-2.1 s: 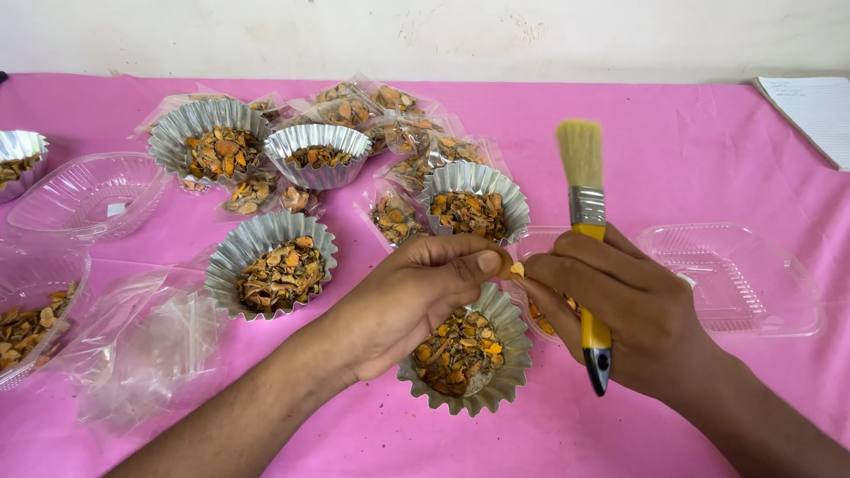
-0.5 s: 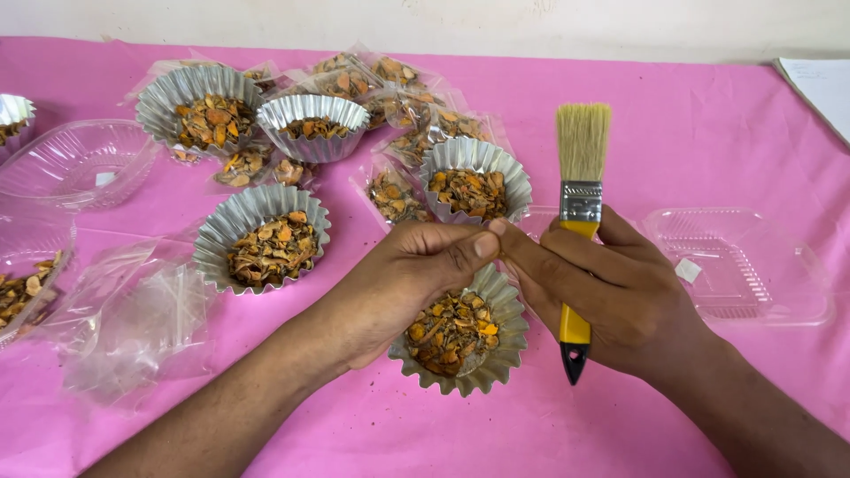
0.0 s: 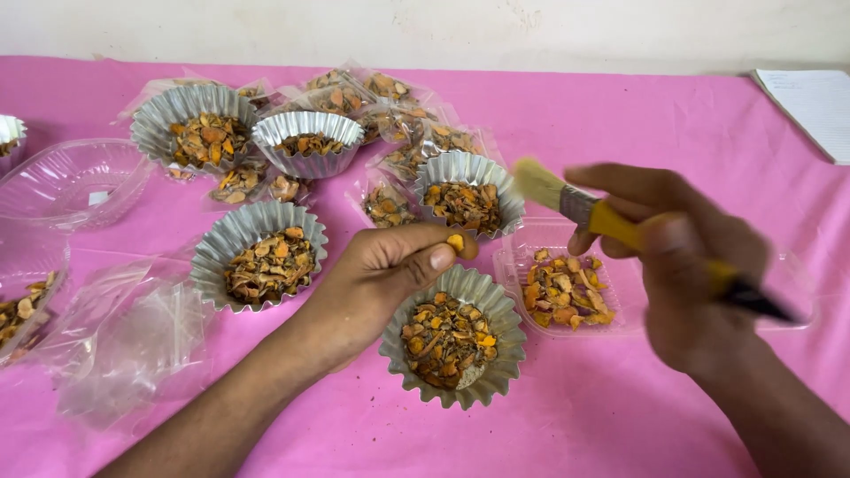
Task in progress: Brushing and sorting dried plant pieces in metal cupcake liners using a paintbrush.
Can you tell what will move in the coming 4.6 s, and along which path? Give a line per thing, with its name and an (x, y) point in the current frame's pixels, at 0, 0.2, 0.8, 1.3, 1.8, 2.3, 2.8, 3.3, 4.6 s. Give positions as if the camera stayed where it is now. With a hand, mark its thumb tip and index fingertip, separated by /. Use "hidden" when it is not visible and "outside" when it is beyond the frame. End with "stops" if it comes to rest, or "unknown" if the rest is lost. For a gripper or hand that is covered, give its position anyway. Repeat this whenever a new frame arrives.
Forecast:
yellow-handled paintbrush: (637, 236) (620, 273) (602, 286) (602, 313) (610, 336) (554, 276) (565, 281) (564, 276) (604, 328)
dried orange plant slice: (456, 243) (454, 240) (459, 247) (447, 234) (454, 243) (479, 286) (488, 291) (489, 279) hidden
left hand: (451, 253)/(481, 250) (456, 250)/(453, 285) (459, 254)/(464, 287) (447, 245)/(479, 244) (452, 249)/(482, 250) (484, 294)/(482, 302) (477, 277)/(496, 286) (475, 291)/(518, 293) (459, 262)/(477, 270)
right hand: (665, 222)/(586, 178) (660, 267)/(590, 232) (625, 275)/(555, 236) (628, 306)/(556, 263) (608, 291)/(544, 297) (497, 294)/(491, 284) (500, 290)/(501, 294) (500, 282)/(502, 277) (603, 312)/(551, 296)

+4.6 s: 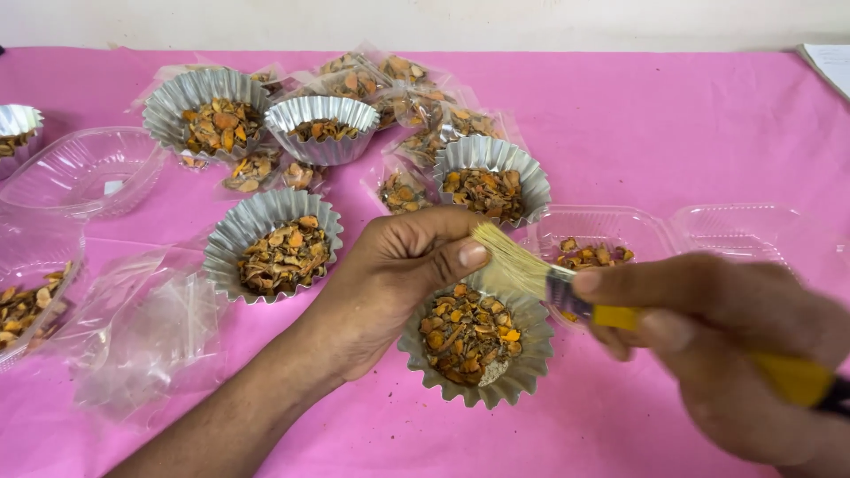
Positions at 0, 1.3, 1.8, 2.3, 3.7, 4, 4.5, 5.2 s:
yellow-handled paintbrush: (651, 323) (629, 224) (564, 279) (586, 278) (691, 301) (673, 298) (679, 286) (580, 273)
dried orange plant slice: hidden hidden (503, 288) (514, 276) (486, 242) (487, 246) (484, 240) (505, 258)
left hand: (484, 249)/(503, 258) (416, 358)/(435, 369) (501, 281)/(496, 299) (504, 271)/(513, 291) (480, 241)/(492, 254) (480, 248)/(512, 244) (477, 237)/(460, 271) (498, 253)/(496, 284)
right hand: (649, 305)/(589, 287) (585, 251)/(575, 241) (500, 323)/(509, 284) (519, 299)/(528, 271) (701, 256)/(616, 237) (667, 243)/(593, 243) (674, 247)/(613, 235) (511, 273)/(504, 257)

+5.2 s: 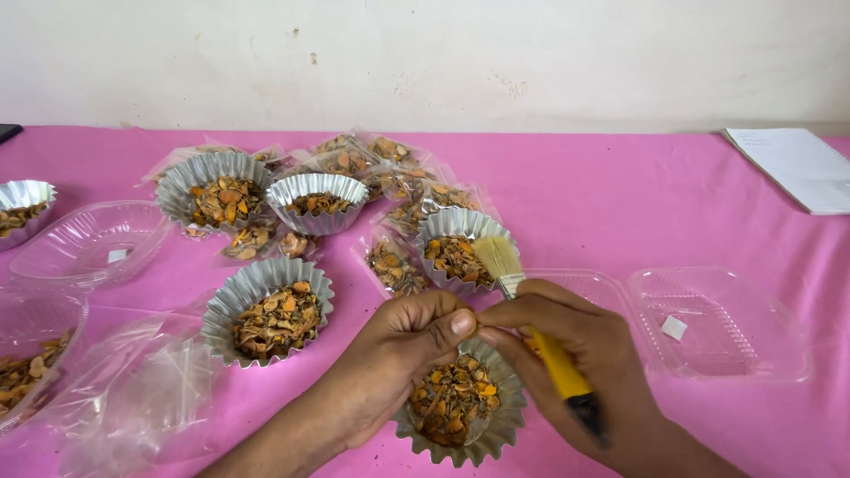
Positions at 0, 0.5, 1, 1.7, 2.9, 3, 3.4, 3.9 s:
yellow-handled paintbrush: (538, 335) (536, 337) (641, 347) (599, 351) (620, 291) (620, 293) (583, 319) (543, 349)
dried orange plant slice: (477, 321) (475, 325) (464, 314) (461, 302) hidden hidden hidden hidden
left hand: (471, 317)/(471, 345) (469, 321)/(460, 354) (454, 312)/(450, 339) (455, 308)/(478, 305) (407, 361)/(420, 370) (376, 372)/(410, 376) (416, 365)/(419, 383) (464, 337)/(458, 358)
right hand: (482, 335)/(475, 321) (496, 322)/(473, 280) (614, 315)/(577, 313) (558, 326)/(534, 332) (561, 312)/(585, 312) (566, 306)/(585, 312) (538, 326)/(544, 330) (486, 366)/(481, 334)

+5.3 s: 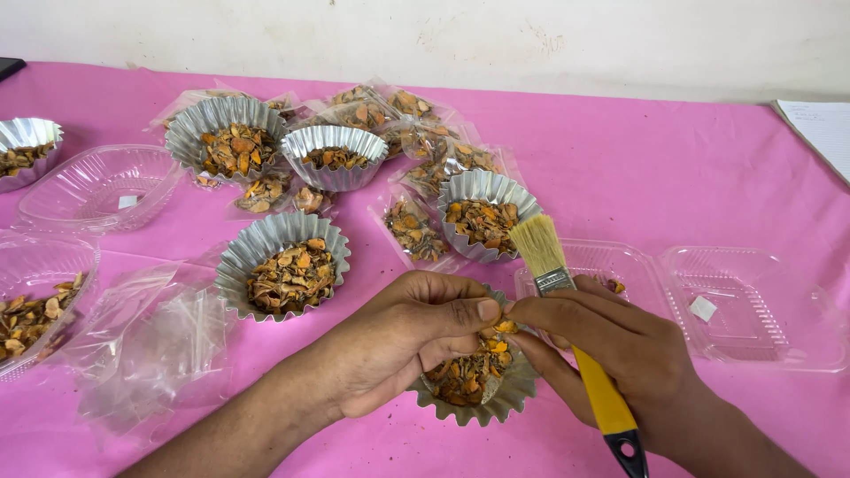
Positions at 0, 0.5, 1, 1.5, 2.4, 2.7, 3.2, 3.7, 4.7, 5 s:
yellow-handled paintbrush: (580, 345) (592, 335) (590, 330) (570, 333) (643, 379) (636, 392) (624, 375) (566, 319) (591, 323) (597, 336)
dried orange plant slice: (506, 325) (515, 306) (511, 289) (493, 283) (490, 285) (488, 285) (488, 292) (488, 300) (515, 305) (519, 294)
left hand: (497, 310)/(504, 327) (505, 293)/(530, 327) (501, 292)/(523, 311) (485, 279)/(491, 307) (483, 286)/(479, 313) (486, 290)/(478, 314) (486, 291)/(486, 309) (483, 304)/(466, 321) (502, 328)/(519, 303) (511, 311)/(525, 312)
right hand: (516, 335)/(516, 318) (513, 314)/(528, 304) (505, 306)/(525, 266) (544, 318)/(512, 278) (603, 374)/(557, 366) (597, 367)/(539, 379) (584, 360)/(542, 361) (499, 310)/(494, 277) (526, 304)/(502, 318) (527, 312)/(499, 311)

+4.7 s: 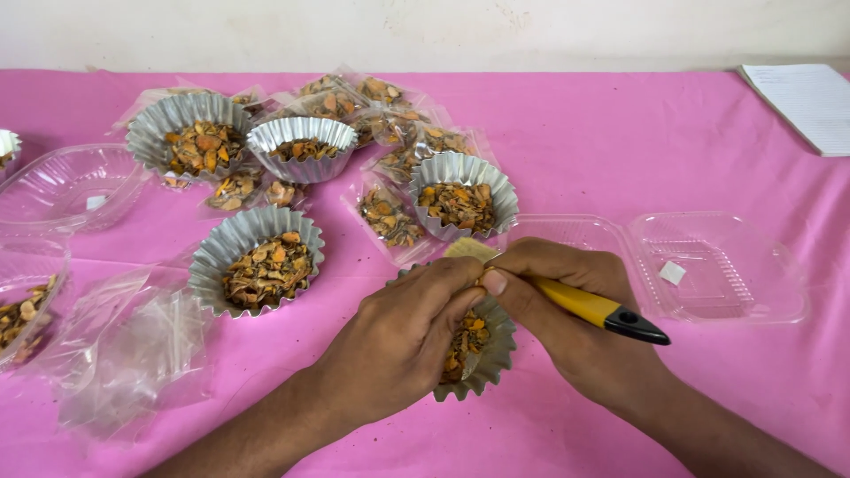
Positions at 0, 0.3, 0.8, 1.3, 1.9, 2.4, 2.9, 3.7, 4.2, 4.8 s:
yellow-handled paintbrush: (551, 289) (558, 302) (647, 261) (524, 295) (591, 256) (572, 277) (552, 300) (534, 308) (538, 310) (511, 321)
dried orange plant slice: (479, 279) (482, 268) (463, 259) (467, 267) hidden hidden hidden hidden hidden hidden
left hand: (469, 302)/(484, 277) (473, 284)/(488, 284) (449, 264)/(449, 280) (458, 265)/(457, 296) (452, 300)/(450, 325) (414, 305)/(421, 331) (441, 328)/(429, 344) (394, 336)/(416, 340) (428, 302)/(435, 318) (448, 303)/(459, 308)
right hand: (488, 276)/(468, 292) (491, 284)/(465, 286) (637, 205)/(568, 245) (476, 310)/(472, 273) (555, 265)/(557, 254) (536, 267)/(532, 268) (518, 297)/(487, 275) (501, 309)/(477, 290) (498, 305)/(481, 288) (455, 322)/(455, 292)

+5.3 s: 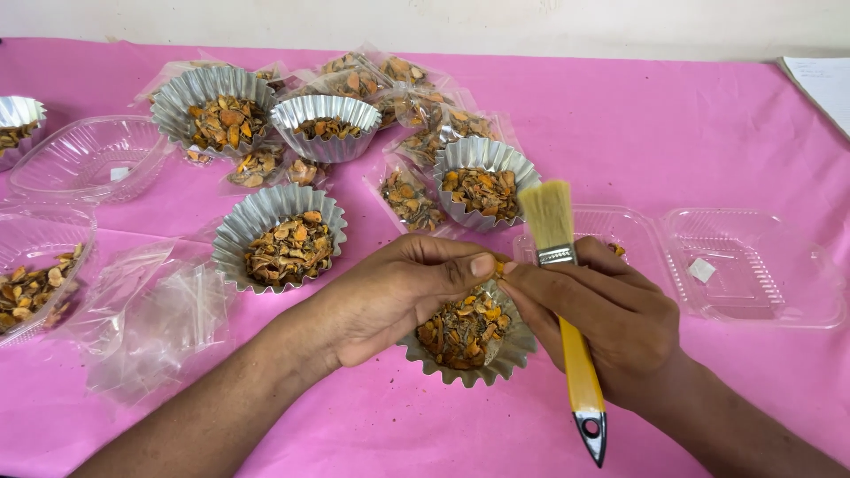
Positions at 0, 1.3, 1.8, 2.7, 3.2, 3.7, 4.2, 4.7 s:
yellow-handled paintbrush: (568, 319) (605, 333) (603, 286) (553, 298) (549, 291) (580, 280) (556, 276) (650, 279)
dried orange plant slice: (501, 267) (481, 247) (486, 256) (494, 258) (508, 255) (523, 253) (505, 246) (475, 235)
left hand: (489, 267)/(521, 270) (473, 243)/(462, 273) (481, 250)/(453, 278) (484, 257)/(502, 272) (500, 267)/(507, 295) (498, 250)/(517, 260) (496, 248)/(528, 258) (469, 237)/(491, 245)
right hand: (507, 284)/(513, 276) (554, 304)/(538, 304) (559, 254)/(524, 230) (497, 300)/(509, 239) (494, 289)/(508, 252) (519, 272)/(527, 229) (505, 273)/(511, 216) (577, 267)/(583, 242)

